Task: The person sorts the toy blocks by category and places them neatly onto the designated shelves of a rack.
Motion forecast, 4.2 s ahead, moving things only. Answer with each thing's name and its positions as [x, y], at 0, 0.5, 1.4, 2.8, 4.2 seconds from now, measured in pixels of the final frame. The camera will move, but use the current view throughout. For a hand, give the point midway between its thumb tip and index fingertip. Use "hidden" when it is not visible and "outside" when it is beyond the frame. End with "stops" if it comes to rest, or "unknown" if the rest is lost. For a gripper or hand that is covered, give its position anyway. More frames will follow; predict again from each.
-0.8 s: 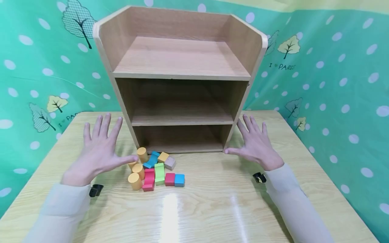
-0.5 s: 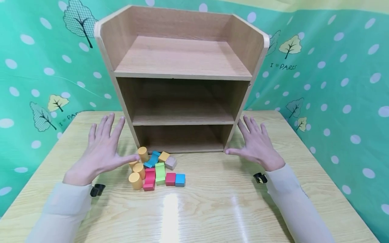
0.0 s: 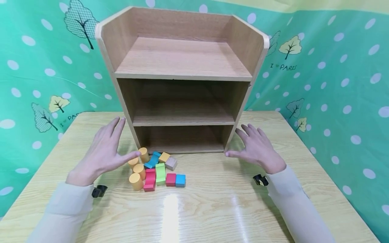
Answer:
left hand: [128, 136] [128, 133] [127, 131] [128, 121] [130, 119]
right hand: [230, 141] [228, 148] [221, 159] [203, 163] [191, 162]

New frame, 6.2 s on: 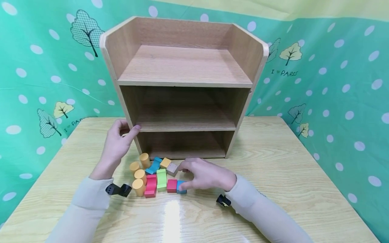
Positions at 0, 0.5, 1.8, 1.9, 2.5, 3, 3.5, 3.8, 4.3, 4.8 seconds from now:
blue cube block: [181, 187] [181, 187] [183, 185] [183, 184] [184, 179] [183, 166] [177, 154] [173, 144] [169, 125] [163, 112]
right hand: [174, 182] [175, 185] [176, 187] [177, 186] [177, 181] [177, 169] [172, 157] [168, 147] [163, 126] [156, 111]

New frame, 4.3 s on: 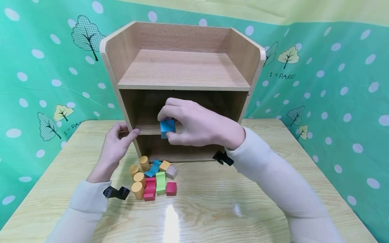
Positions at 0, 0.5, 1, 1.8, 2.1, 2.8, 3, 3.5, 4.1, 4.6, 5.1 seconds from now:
blue cube block: [168, 128] [161, 115] [151, 97] [140, 75] stops
right hand: [161, 129] [155, 114] [144, 96] [134, 72] [135, 71] [135, 70] [135, 70] [138, 67] [149, 78] [157, 102] [160, 121]

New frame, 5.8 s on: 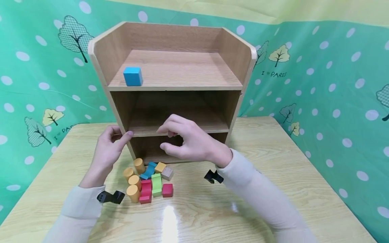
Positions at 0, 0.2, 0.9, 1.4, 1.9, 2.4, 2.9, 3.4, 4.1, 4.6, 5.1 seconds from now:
right hand: [157, 142] [158, 146] [162, 157] [164, 163] [164, 167] [161, 172] [159, 178] [157, 184] [156, 191] [156, 192] [161, 193]

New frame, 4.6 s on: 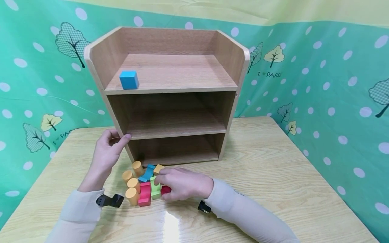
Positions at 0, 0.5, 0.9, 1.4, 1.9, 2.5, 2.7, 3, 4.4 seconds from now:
red cube block: [166, 192] [166, 192] [167, 192] [167, 192] [167, 191] [168, 187] [169, 186] [169, 184] [166, 172]
right hand: [155, 194] [160, 195] [161, 194] [163, 195] [164, 194] [163, 190] [163, 189] [164, 187] [160, 175]

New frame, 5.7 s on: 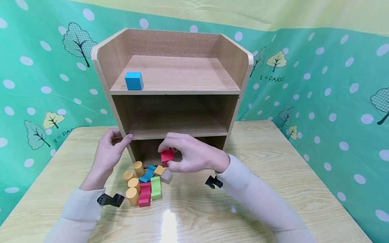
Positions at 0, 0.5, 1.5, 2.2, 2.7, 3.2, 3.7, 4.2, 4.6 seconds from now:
red cube block: [167, 157] [165, 150] [164, 128] [164, 105] [164, 89] [161, 82] stops
right hand: [162, 160] [159, 152] [157, 129] [157, 105] [157, 86] [154, 78] [156, 75] stops

